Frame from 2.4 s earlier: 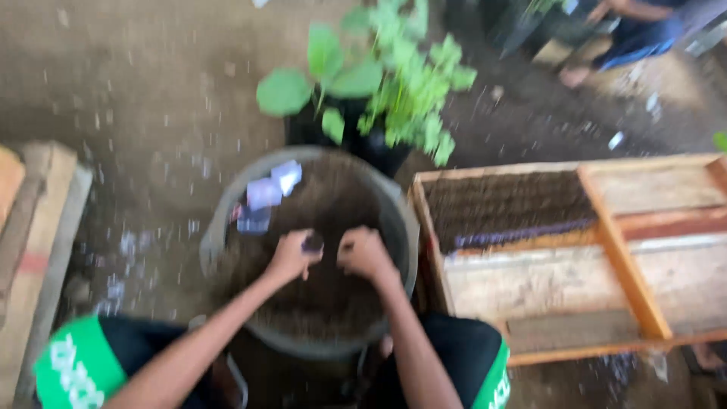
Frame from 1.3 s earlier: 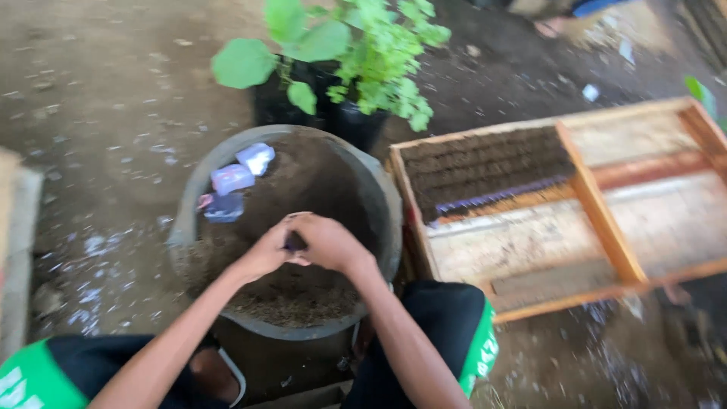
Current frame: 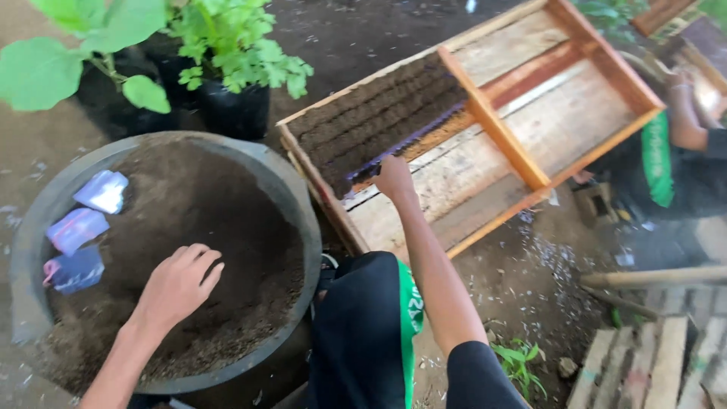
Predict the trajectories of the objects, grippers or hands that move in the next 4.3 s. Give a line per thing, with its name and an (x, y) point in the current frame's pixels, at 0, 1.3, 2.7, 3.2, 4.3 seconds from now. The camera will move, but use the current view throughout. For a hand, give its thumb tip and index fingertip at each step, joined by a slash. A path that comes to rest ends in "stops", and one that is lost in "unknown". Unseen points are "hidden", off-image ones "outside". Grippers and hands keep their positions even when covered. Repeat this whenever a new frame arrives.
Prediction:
small purple plastic seedling bag: (77, 270) (97, 261) (138, 236) (146, 224) (152, 237)
left hand: (221, 268)/(217, 258) (95, 244)/(108, 244) (126, 241)/(130, 258) (152, 230)/(136, 224) (155, 244)/(159, 261)
right hand: (369, 179)/(382, 177) (160, 227)/(147, 214) (166, 226)/(186, 245) (159, 238)/(169, 238) (177, 237)/(180, 238)

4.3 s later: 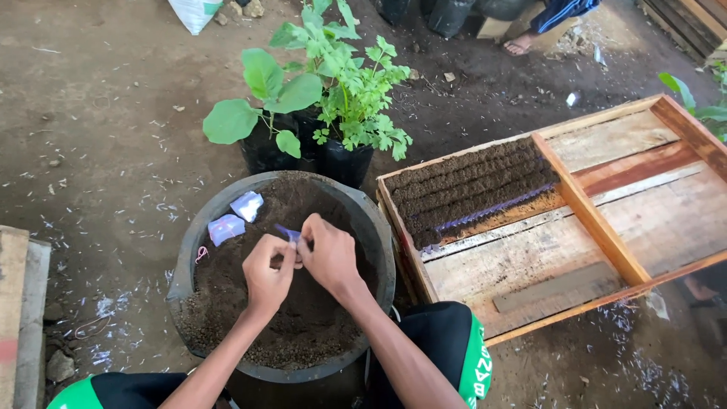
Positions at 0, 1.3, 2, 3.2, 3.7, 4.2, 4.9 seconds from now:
small purple plastic seedling bag: (291, 236) (277, 266) (293, 272) (283, 271) (290, 270) (277, 263) (281, 267)
left hand: (290, 242)/(290, 255) (270, 259)/(267, 269) (287, 267)/(286, 276) (280, 259)/(285, 261) (304, 279)/(302, 278) (297, 270)/(293, 262) (295, 275)/(292, 267)
right hand: (305, 241)/(308, 242) (277, 285)/(299, 264) (305, 286)/(303, 279) (292, 276)/(291, 271) (287, 269)/(288, 263) (307, 257)/(313, 248) (303, 310)/(300, 295)

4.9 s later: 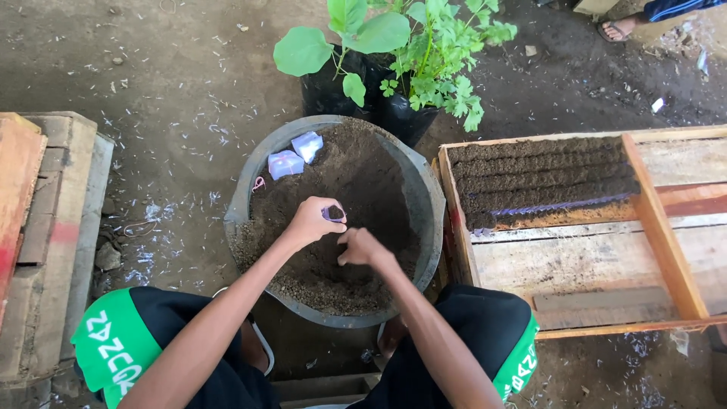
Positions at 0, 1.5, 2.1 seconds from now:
small purple plastic seedling bag: (334, 214) (343, 220) (375, 207)
left hand: (345, 224)/(344, 216) (345, 234)/(359, 207) (344, 224)/(351, 205)
right hand: (339, 259)/(338, 244) (350, 235)/(340, 210) (380, 209)/(381, 205)

